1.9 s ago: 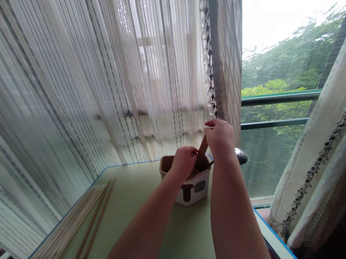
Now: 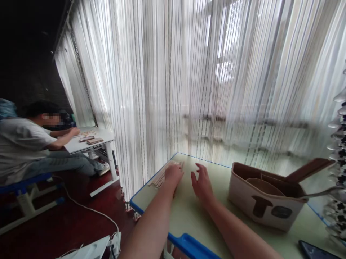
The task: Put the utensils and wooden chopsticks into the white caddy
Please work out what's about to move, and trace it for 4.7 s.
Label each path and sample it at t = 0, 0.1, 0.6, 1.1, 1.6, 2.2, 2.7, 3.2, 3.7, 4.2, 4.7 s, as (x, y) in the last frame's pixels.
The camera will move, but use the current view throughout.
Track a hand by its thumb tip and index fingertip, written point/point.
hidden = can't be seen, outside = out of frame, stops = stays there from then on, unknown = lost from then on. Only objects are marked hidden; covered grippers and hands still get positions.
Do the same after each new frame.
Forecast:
brown wooden chopstick: hidden hidden (189, 175) (192, 176) (184, 169) (189, 166) (186, 166) (183, 166) (189, 168) (227, 144) (279, 132)
left hand: (183, 171)/(181, 170) (183, 174)/(180, 172) (189, 176)/(188, 176) (192, 177)/(193, 178) (162, 155)/(164, 156) (179, 159)/(179, 159) (180, 159)/(179, 158) (180, 158)/(178, 157) (185, 153)/(184, 151) (225, 129)/(221, 126) (277, 122)/(272, 119)
right hand: (194, 170)/(195, 162) (196, 176)/(195, 169) (200, 178)/(197, 169) (195, 176)/(193, 174) (198, 174)/(197, 174) (197, 173)/(196, 173) (195, 174)/(193, 173) (189, 175)/(188, 176) (192, 171)/(191, 172) (229, 152)/(224, 154) (275, 145)/(270, 146)

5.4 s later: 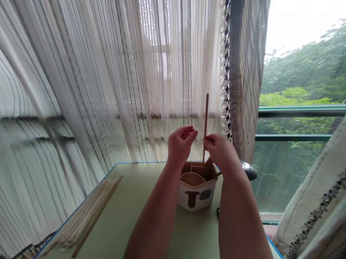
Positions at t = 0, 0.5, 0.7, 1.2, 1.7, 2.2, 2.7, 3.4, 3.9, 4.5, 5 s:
brown wooden chopstick: (205, 129) (200, 142) (199, 144) (205, 154) (210, 155) (210, 155) (210, 155) (210, 155) hidden hidden hidden
left hand: (199, 131)/(195, 127) (201, 137)/(202, 132) (201, 139)/(201, 136) (205, 154)/(207, 152) (207, 157)/(211, 157) (205, 159)/(207, 161) (205, 159)/(206, 160) (207, 160)/(206, 161) (183, 156)/(182, 153) (118, 190)/(120, 185) (115, 190)/(120, 188)
right hand: (204, 139)/(203, 140) (200, 151)/(198, 153) (203, 152)/(200, 152) (215, 134)/(214, 133) (220, 136)/(218, 140) (217, 140)/(214, 143) (219, 141)/(213, 141) (218, 140)/(211, 137) (194, 137)/(187, 130) (133, 183)/(134, 174) (144, 182)/(145, 176)

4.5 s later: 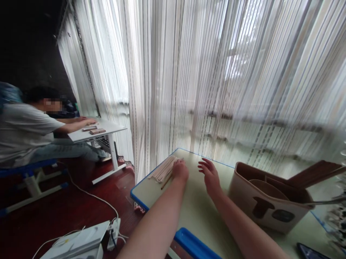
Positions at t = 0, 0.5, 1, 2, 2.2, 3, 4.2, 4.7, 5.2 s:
brown wooden chopstick: (169, 178) (172, 179) (183, 163) (185, 164) (188, 158) (215, 157) (230, 151) (295, 145) (309, 152)
left hand: (185, 166)/(185, 163) (182, 165)/(184, 165) (184, 163)/(186, 159) (177, 157)/(173, 153) (179, 158)/(174, 150) (210, 168)/(211, 167) (230, 172)/(231, 170) (277, 168)/(280, 170) (293, 170)/(295, 172)
right hand: (203, 164)/(203, 158) (206, 168)/(206, 165) (205, 170)/(204, 166) (202, 174)/(199, 173) (209, 166)/(206, 163) (228, 144)/(227, 138) (255, 139)/(249, 135) outside (344, 139)/(336, 135)

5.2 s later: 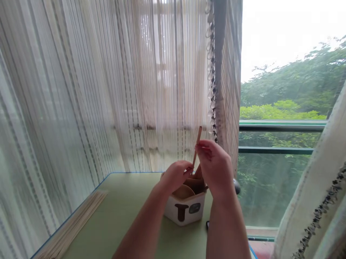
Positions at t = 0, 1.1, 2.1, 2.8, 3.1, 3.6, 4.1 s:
brown wooden chopstick: (196, 153) (196, 153) (199, 161) (199, 164) (198, 165) (196, 167) hidden
left hand: (192, 170)/(193, 171) (193, 172)/(196, 172) (193, 176)/(194, 177) (193, 175)/(195, 178) (192, 175)/(193, 177) (191, 176)/(190, 175) (101, 194)/(103, 188)
right hand: (198, 147)/(196, 144) (199, 147)/(197, 146) (209, 144)/(209, 138) (210, 147)/(206, 143) (207, 147)/(204, 143) (199, 148)/(197, 145) (145, 166)/(142, 161)

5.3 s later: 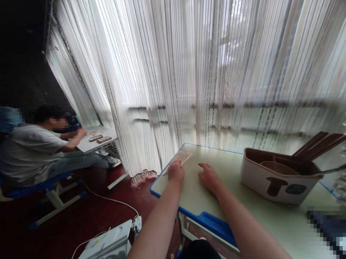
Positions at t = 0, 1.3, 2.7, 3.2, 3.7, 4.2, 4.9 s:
pale wooden chopstick: hidden (204, 164) (205, 162) (215, 162) (254, 141) (291, 135) (281, 149)
left hand: (181, 165)/(182, 162) (192, 170)/(195, 168) (189, 164)/(189, 167) (200, 173)/(200, 175) (232, 167)/(231, 161) (288, 151)/(281, 156) (288, 159)/(281, 160)
right hand: (202, 172)/(199, 164) (213, 158)/(210, 156) (215, 160)/(217, 161) (218, 159)/(218, 157) (258, 137)/(255, 134) (305, 131)/(299, 130) (289, 143)/(286, 143)

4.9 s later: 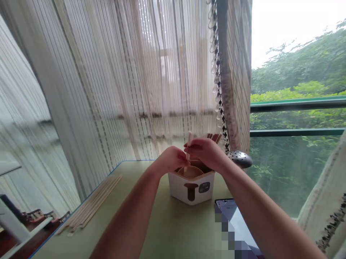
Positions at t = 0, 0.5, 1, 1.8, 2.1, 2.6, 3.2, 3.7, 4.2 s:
pale wooden chopstick: (188, 155) (188, 161) (188, 163) (187, 165) (182, 167) (177, 166) stops
left hand: (190, 164)/(187, 166) (186, 166)/(187, 167) (189, 168)/(187, 167) (188, 171)/(187, 170) (182, 171)/(183, 169) (160, 164)/(159, 156) (87, 221)/(89, 209) (85, 228)/(89, 224) (84, 231)/(92, 219)
right hand: (186, 150)/(186, 150) (185, 151)/(185, 151) (185, 148)/(185, 146) (184, 153)/(184, 154) (186, 150)/(185, 153) (190, 148)/(189, 151) (114, 227)/(121, 228) (119, 210)/(124, 199) (116, 220)/(119, 210)

